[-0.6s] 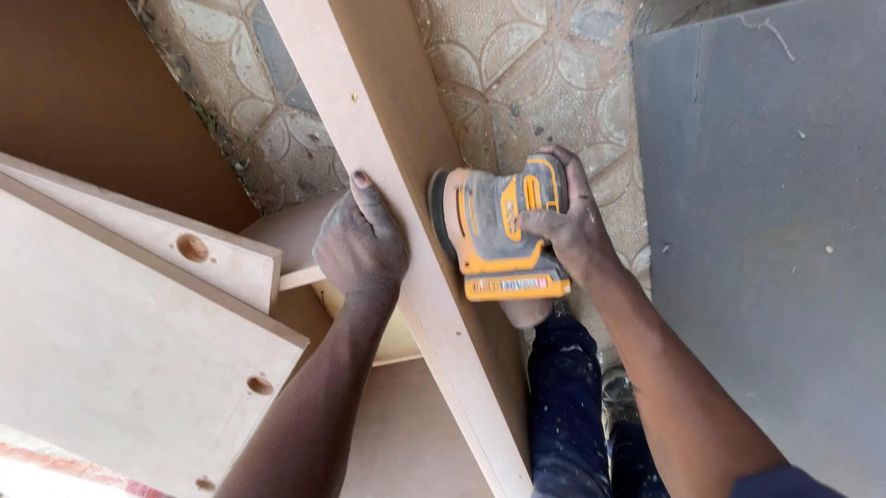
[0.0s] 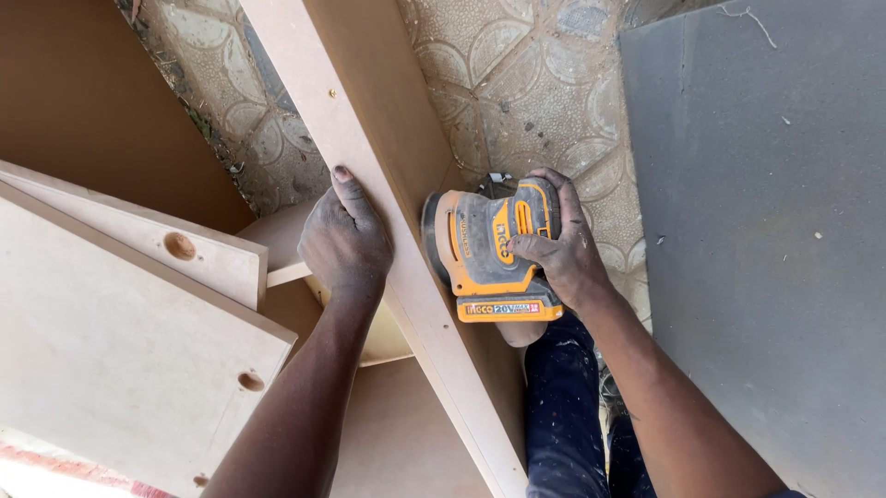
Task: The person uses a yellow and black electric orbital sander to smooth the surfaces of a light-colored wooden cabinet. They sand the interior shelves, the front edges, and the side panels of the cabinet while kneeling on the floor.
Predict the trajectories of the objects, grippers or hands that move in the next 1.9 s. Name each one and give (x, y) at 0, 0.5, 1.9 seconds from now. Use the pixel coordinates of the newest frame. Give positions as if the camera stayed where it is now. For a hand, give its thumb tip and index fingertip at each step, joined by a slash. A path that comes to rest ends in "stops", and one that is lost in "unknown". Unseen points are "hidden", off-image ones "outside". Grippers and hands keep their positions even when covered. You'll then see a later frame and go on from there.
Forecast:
yellow and black orbital sander: (493, 252) (514, 319) (445, 122)
left hand: (337, 170)/(362, 223) (337, 180)/(355, 231) (335, 218)/(355, 250)
right hand: (510, 244)/(530, 176) (529, 310)/(543, 248) (457, 103)/(500, 27)

